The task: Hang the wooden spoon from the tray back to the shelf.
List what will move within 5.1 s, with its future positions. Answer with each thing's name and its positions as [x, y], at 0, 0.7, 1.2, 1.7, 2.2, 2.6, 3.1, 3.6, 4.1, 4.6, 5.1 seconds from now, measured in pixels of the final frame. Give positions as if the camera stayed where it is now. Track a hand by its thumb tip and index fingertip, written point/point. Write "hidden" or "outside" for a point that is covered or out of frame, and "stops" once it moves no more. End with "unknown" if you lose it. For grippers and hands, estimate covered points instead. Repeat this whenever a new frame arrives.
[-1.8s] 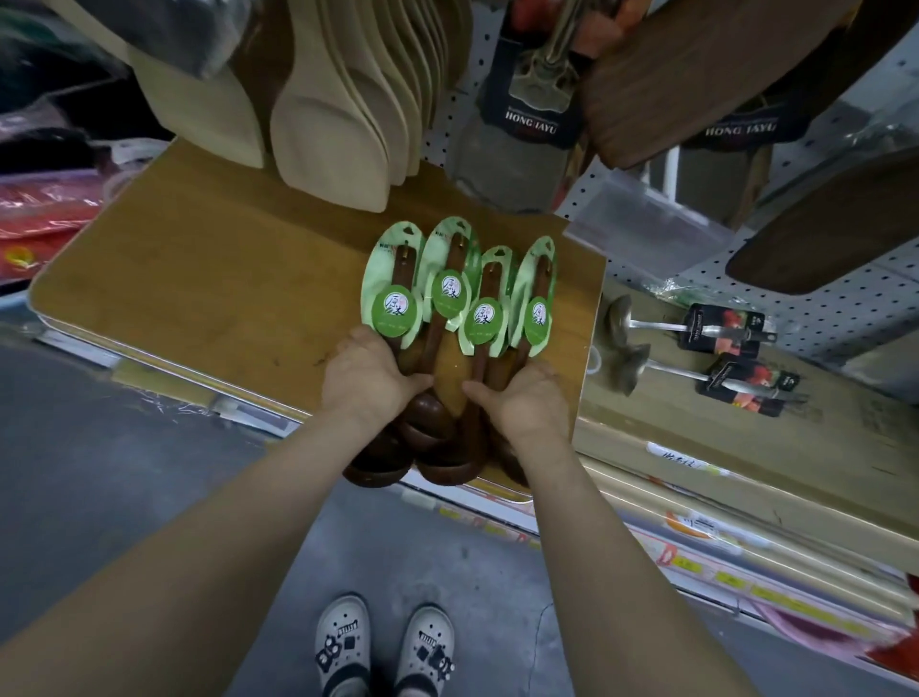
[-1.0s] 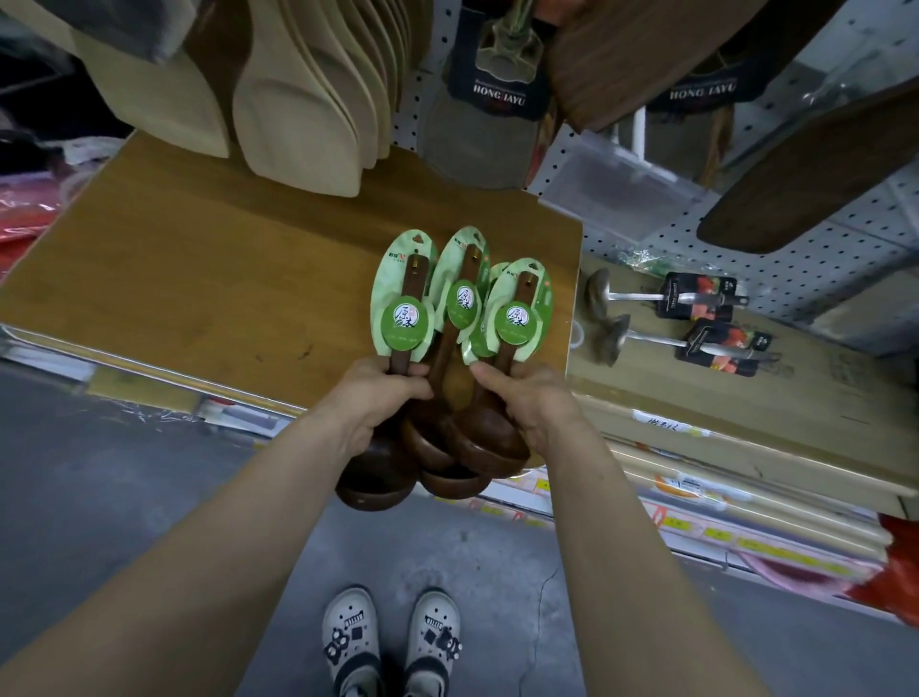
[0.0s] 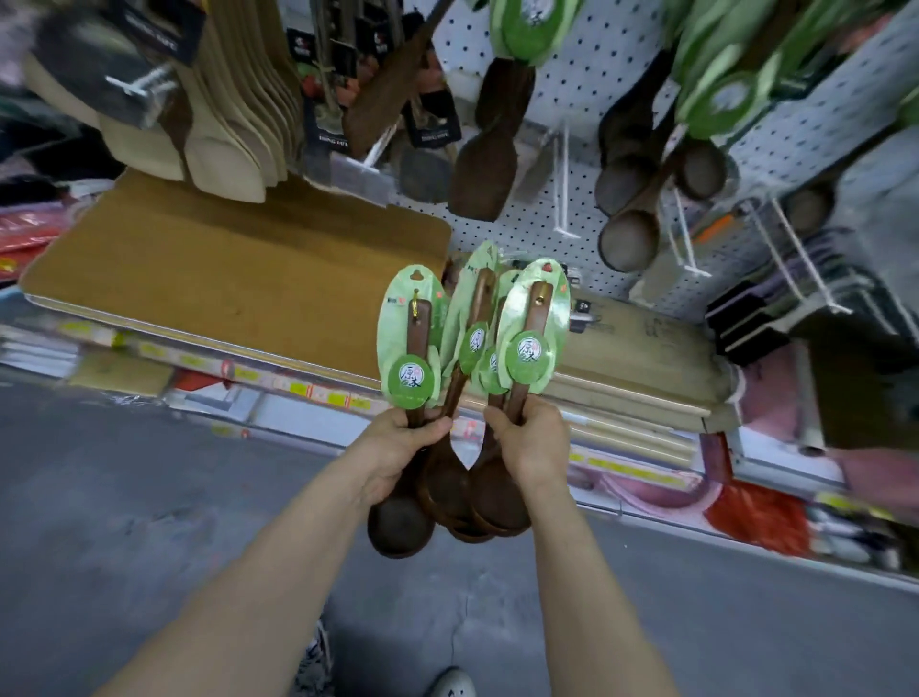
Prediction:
wooden spoon with green card: [412, 395] [706, 432] [785, 345] [790, 285] [848, 267] [847, 266] [865, 259] [830, 249] [842, 258] [849, 285] [836, 264]
wooden spoon with green card: [468, 362] outside outside outside outside outside outside outside outside outside outside
wooden spoon with green card: [495, 385] hidden outside outside outside outside outside outside outside stops
wooden spoon with green card: [523, 377] outside outside outside outside outside outside outside outside outside outside
left hand: [451, 424]/[451, 420] [764, 494]/[754, 465] [827, 397]/[821, 386] [836, 329]/[822, 328] [891, 307]/[894, 301] [891, 299]/[891, 295] [899, 293]/[915, 289] [872, 276]/[865, 269] [883, 284]/[878, 278] [898, 321]/[883, 313] [892, 296]/[867, 289]
right hand: [489, 405]/[498, 421] [869, 486]/[858, 492] outside outside outside outside outside outside outside/[898, 273] outside outside

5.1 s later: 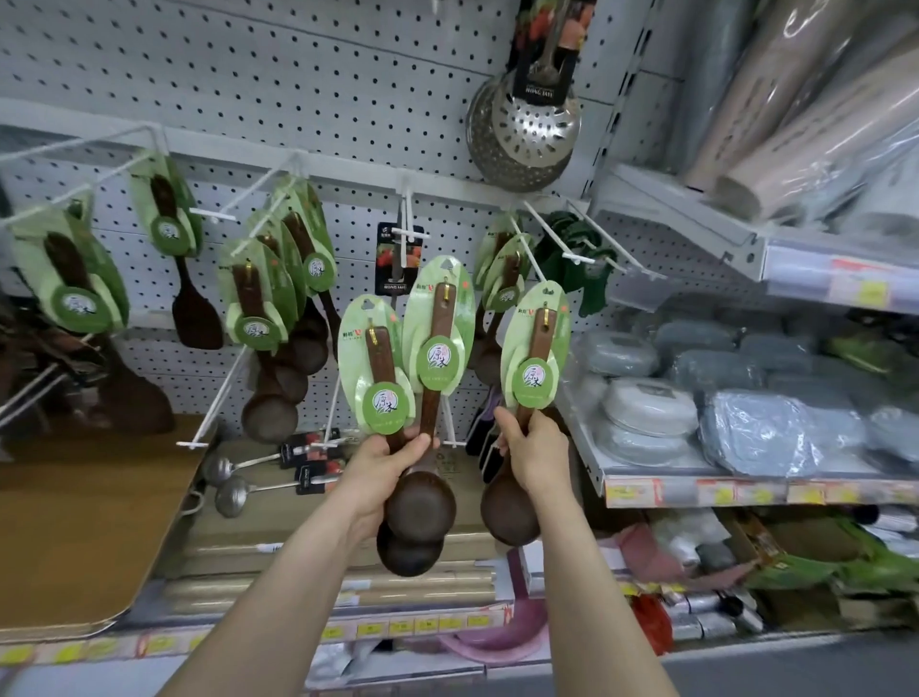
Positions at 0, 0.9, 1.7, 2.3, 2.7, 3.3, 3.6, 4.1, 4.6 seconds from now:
wooden spoon with green card: [389, 425] [372, 407] [434, 433] [436, 427] [425, 409] [467, 422] [499, 439] [527, 410] [544, 376]
wooden spoon with green card: [435, 385] [407, 366] [488, 401] [521, 399] [508, 361] [506, 319] stops
wooden spoon with green card: [528, 401] [501, 301] hidden hidden hidden hidden hidden hidden hidden
left hand: [427, 441]/[430, 435] [406, 418]/[409, 411] [459, 444]/[467, 445] [457, 438]/[465, 445] [445, 419]/[455, 426] [485, 435]/[491, 447] [516, 460]/[523, 463] [520, 447]/[532, 439] [538, 406]/[549, 401]
right hand: [499, 407]/[503, 434] [445, 348]/[450, 349] [473, 425]/[475, 434] [504, 418]/[506, 435] [494, 378]/[496, 384] [500, 392]/[490, 390] [528, 402]/[520, 407] [560, 373]/[552, 380] [564, 332]/[555, 340]

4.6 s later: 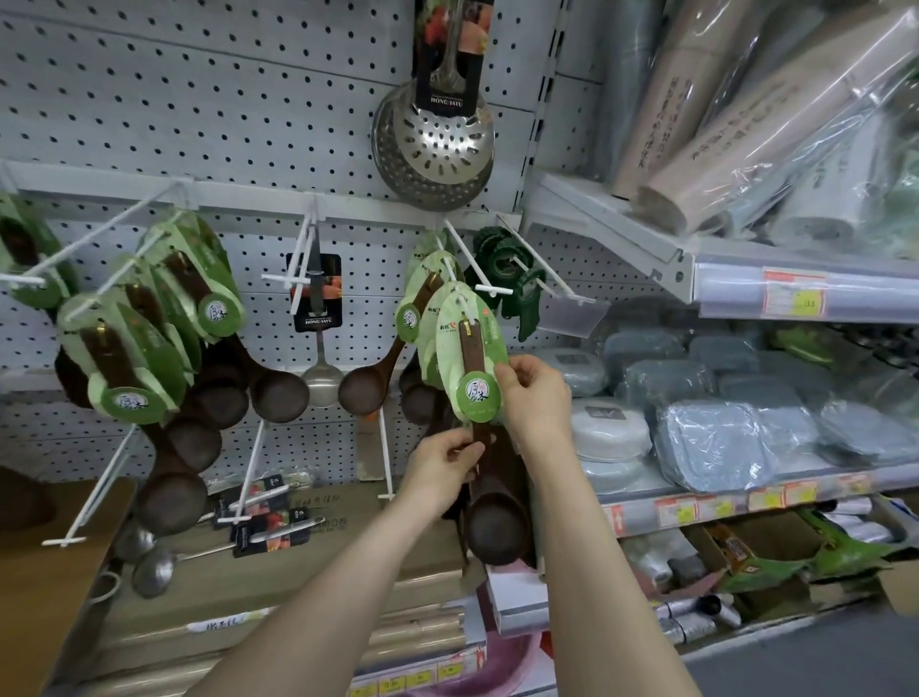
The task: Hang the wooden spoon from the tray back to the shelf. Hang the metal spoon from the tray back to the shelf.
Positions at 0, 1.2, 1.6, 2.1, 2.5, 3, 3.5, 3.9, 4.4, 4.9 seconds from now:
wooden spoon with green card: [481, 414] [488, 374] stops
metal ladle with black card: [215, 510] [215, 510] [215, 510] [215, 510] [215, 510] [215, 510] [215, 518] [225, 560] [223, 572] [214, 590]
metal ladle with black card: [234, 543] [234, 543] [234, 543] [234, 543] [234, 543] [234, 543] [234, 546] [240, 550] [248, 558] [234, 580]
left hand: [478, 446]/[488, 441] [377, 494]/[391, 480] [222, 618]/[234, 604] [169, 636]/[181, 612] [177, 592]/[179, 559] [198, 546]/[198, 517] [189, 541]/[200, 518] [217, 568]/[214, 570] [222, 551]/[219, 557] [221, 587]/[225, 583]
right hand: [498, 363]/[490, 372] [420, 486]/[415, 474] [319, 589]/[307, 575] [259, 617]/[255, 602] [243, 596]/[241, 582] [235, 568]/[248, 558] [237, 563]/[230, 563] [242, 557]/[238, 553] [244, 560]/[264, 546] [229, 600]/[228, 586]

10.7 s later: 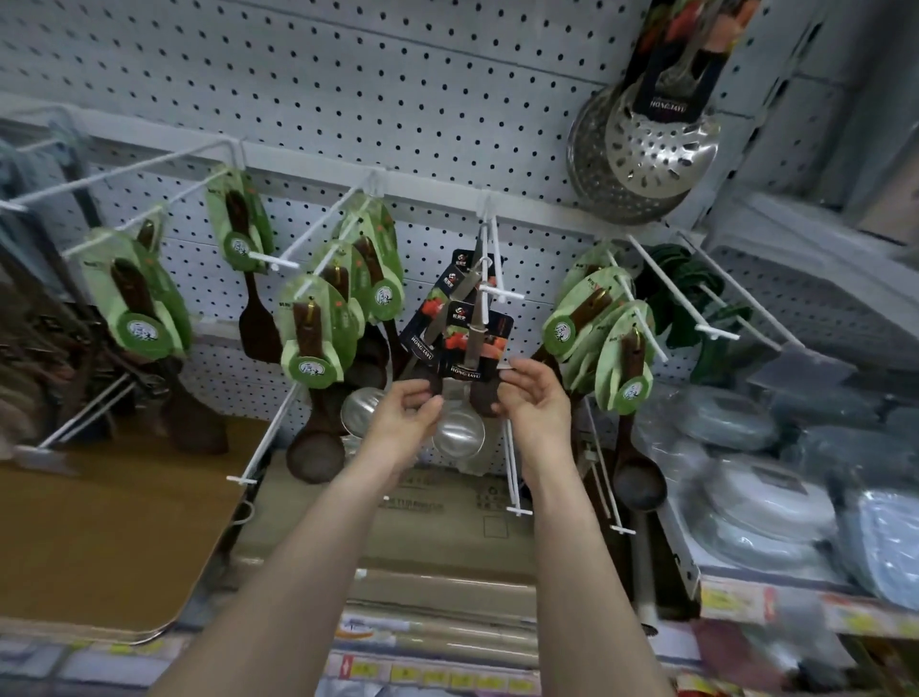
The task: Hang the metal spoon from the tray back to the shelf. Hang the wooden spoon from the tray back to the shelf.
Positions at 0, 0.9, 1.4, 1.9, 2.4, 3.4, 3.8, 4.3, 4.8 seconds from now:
wooden spoon with green card: [629, 407] [629, 407] [629, 407] [629, 407] [629, 407] [639, 432] [602, 434] [577, 400] [589, 409]
left hand: [440, 398]/[430, 384] [428, 587]/[442, 575] [567, 577]/[594, 578] [637, 486]/[652, 474] [614, 443]/[602, 429] [634, 451]/[645, 452] [614, 455]/[599, 458] [551, 425]/[557, 412] [530, 375]/[530, 346]
right hand: [502, 392]/[507, 365] [517, 589]/[501, 586] [679, 615]/[660, 605] [703, 493]/[688, 475] [669, 434]/[652, 407] [650, 425]/[655, 415] [617, 440]/[621, 434] [581, 437]/[593, 413] [538, 400]/[555, 390]

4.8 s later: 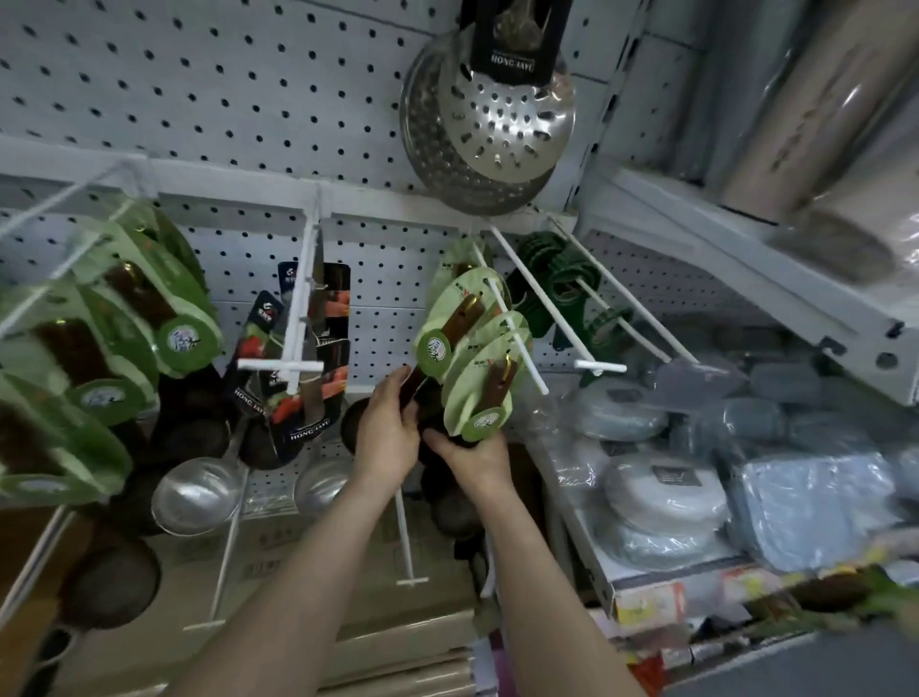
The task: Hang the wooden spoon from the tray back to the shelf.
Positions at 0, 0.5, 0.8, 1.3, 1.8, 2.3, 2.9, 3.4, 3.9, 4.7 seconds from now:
wooden spoon with green card: [481, 430] [489, 440] [495, 447] [499, 449] [488, 445] [470, 431] [482, 430] stops
wooden spoon with green card: [427, 364] [433, 376] [433, 380] [449, 383] [449, 366] hidden hidden hidden hidden hidden
left hand: [409, 401]/[406, 365] [410, 410]/[418, 391] [407, 414]/[413, 397] [427, 424]/[423, 401] [425, 426]/[433, 406] [455, 423]/[455, 405] [532, 418]/[520, 374] [527, 228]/[513, 198] [464, 259]/[462, 252] [463, 255]/[460, 244]
right hand: [421, 432]/[442, 412] [433, 448]/[438, 443] [439, 467]/[441, 466] [446, 488]/[444, 481] [450, 482]/[457, 463] [505, 435]/[509, 406] [647, 450]/[617, 406] [619, 245]/[581, 238] [520, 261]/[506, 261] [513, 271]/[506, 264]

